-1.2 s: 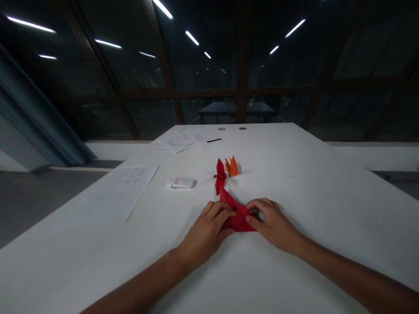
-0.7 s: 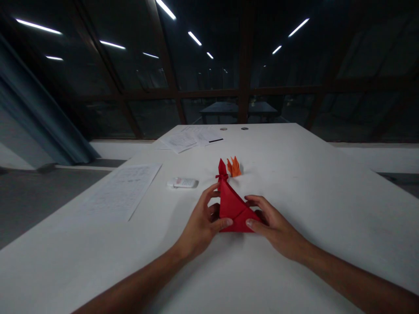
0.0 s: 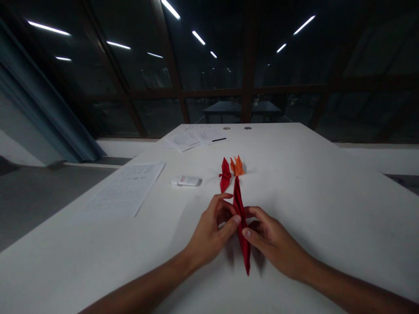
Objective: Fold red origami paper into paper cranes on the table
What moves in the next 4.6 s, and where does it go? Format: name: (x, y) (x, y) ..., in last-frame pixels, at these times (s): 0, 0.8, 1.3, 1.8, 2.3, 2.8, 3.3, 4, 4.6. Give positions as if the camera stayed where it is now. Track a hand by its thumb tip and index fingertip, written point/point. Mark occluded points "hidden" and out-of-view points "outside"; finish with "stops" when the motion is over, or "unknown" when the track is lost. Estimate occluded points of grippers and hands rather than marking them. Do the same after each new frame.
red origami paper: (242, 224) (241, 226) (243, 223) (241, 216) (241, 213) (245, 228) (248, 235) (242, 221) (241, 227)
left hand: (240, 217)/(235, 198) (239, 218)/(240, 202) (228, 217)/(231, 196) (219, 210)/(234, 205) (234, 212)/(227, 197) (241, 222)/(236, 207) (238, 216)/(235, 222) (231, 207)/(225, 196) (224, 222)/(234, 219)
right hand: (243, 230)/(238, 216) (244, 229)/(242, 214) (256, 215)/(252, 209) (260, 212)/(255, 209) (255, 210)/(259, 206) (249, 217)/(247, 219) (252, 213)/(250, 217) (251, 214)/(249, 206) (266, 224)/(250, 213)

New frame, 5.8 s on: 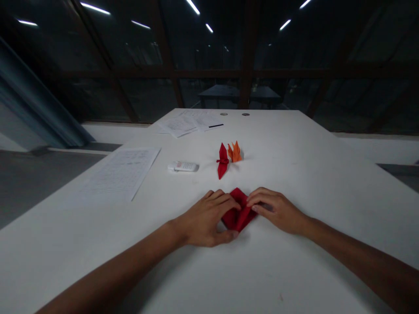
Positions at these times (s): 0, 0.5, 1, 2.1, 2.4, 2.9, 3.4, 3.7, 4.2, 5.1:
red origami paper: (240, 211) (244, 217) (242, 215) (238, 215) (238, 217) (243, 220) (241, 221) (238, 220) stops
left hand: (238, 239)/(244, 214) (246, 244)/(247, 216) (233, 220)/(237, 209) (231, 211)/(238, 193) (231, 215)/(239, 188) (235, 218)/(242, 208) (236, 217)/(238, 217) (234, 215)/(237, 216) (228, 213)/(236, 217) (230, 206)/(237, 195)
right hand: (253, 207)/(246, 209) (250, 206)/(246, 205) (244, 227)/(245, 219) (243, 224)/(238, 220) (242, 225)/(236, 216) (251, 210)/(245, 208) (244, 221)/(240, 211) (243, 234)/(241, 226) (248, 234)/(245, 233) (249, 223)/(242, 208)

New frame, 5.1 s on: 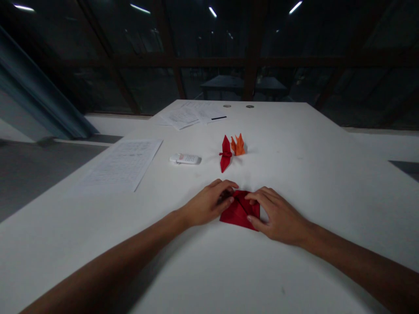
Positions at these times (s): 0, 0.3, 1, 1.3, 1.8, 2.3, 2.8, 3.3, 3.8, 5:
red origami paper: (240, 211) (242, 209) (247, 210) (249, 209) (249, 210) (249, 211) (245, 201) (240, 203) (237, 205) (236, 208)
left hand: (232, 199)/(240, 189) (227, 197)/(241, 195) (233, 219)/(230, 217) (243, 222)/(232, 214) (240, 212)/(236, 213) (238, 208)/(228, 206) (233, 191)/(228, 184) (235, 187)/(234, 180) (233, 182)/(232, 182) (229, 178)/(228, 180)
right hand: (251, 217)/(245, 202) (258, 205)/(249, 193) (255, 194)/(249, 188) (255, 191)/(251, 189) (256, 190)/(252, 187) (258, 189)/(251, 180) (253, 195)/(250, 181) (246, 198)/(252, 179) (245, 214)/(241, 189) (237, 238)/(239, 213)

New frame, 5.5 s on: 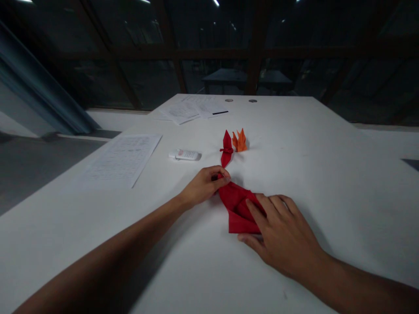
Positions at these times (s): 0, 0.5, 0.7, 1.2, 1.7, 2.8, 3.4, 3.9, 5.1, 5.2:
red origami paper: (240, 208) (245, 204) (241, 203) (242, 204) (242, 207) (241, 207) (240, 206) (243, 216) (249, 217) (248, 221)
left hand: (231, 180)/(230, 181) (230, 179)/(228, 180) (227, 178)/(227, 179) (230, 183)/(232, 185) (227, 194)/(224, 192) (216, 199)/(217, 199) (223, 188)/(226, 183) (238, 205)/(242, 197) (245, 233)/(254, 194) (244, 231)/(252, 191)
right hand: (238, 234)/(248, 203) (242, 227)/(254, 197) (239, 236)/(247, 202) (249, 216)/(253, 214) (253, 210)/(251, 207) (254, 211)/(248, 201) (250, 214)/(245, 203) (251, 212)/(249, 210) (258, 199)/(252, 192) (257, 201)/(256, 196)

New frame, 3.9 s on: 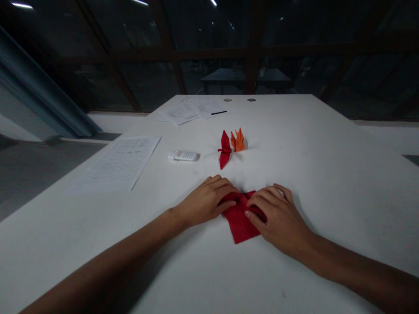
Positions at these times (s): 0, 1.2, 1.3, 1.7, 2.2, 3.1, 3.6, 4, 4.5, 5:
red origami paper: (242, 215) (247, 216) (246, 220) (242, 216) (244, 202) (243, 216) (244, 219) (236, 222) (231, 222) (230, 221)
left hand: (236, 204)/(240, 196) (242, 232)/(251, 194) (241, 230)/(250, 190) (235, 208)/(244, 194) (225, 196)/(237, 200) (231, 214)/(242, 191) (230, 216)/(245, 196) (223, 212)/(248, 198) (223, 213)/(244, 203) (233, 213)/(242, 204)
right hand: (249, 211)/(247, 209) (256, 198)/(251, 191) (256, 200)/(254, 195) (252, 203)/(248, 185) (263, 214)/(249, 219) (253, 199)/(252, 195) (254, 199)/(248, 192) (259, 217)/(244, 221) (261, 228)/(241, 225) (242, 222)/(240, 225)

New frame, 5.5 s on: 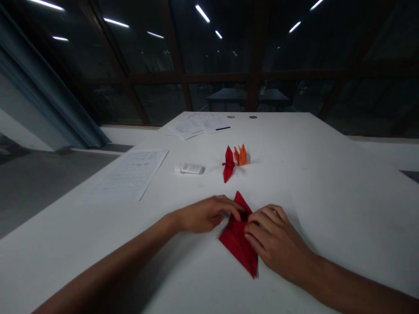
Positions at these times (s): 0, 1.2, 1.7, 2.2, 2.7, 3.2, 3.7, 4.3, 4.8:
left hand: (225, 219)/(245, 224) (239, 229)/(242, 221) (239, 228)/(247, 204) (240, 229)/(250, 208) (240, 229)/(251, 205) (240, 228)/(243, 226) (237, 236)/(242, 233) (243, 242)/(242, 231) (240, 230)/(249, 212)
right hand: (248, 232)/(245, 233) (244, 247)/(244, 235) (244, 251)/(239, 231) (252, 228)/(246, 218) (253, 225)/(247, 210) (253, 226)/(245, 224) (247, 251)/(247, 242) (243, 274)/(245, 244) (248, 245)/(245, 220)

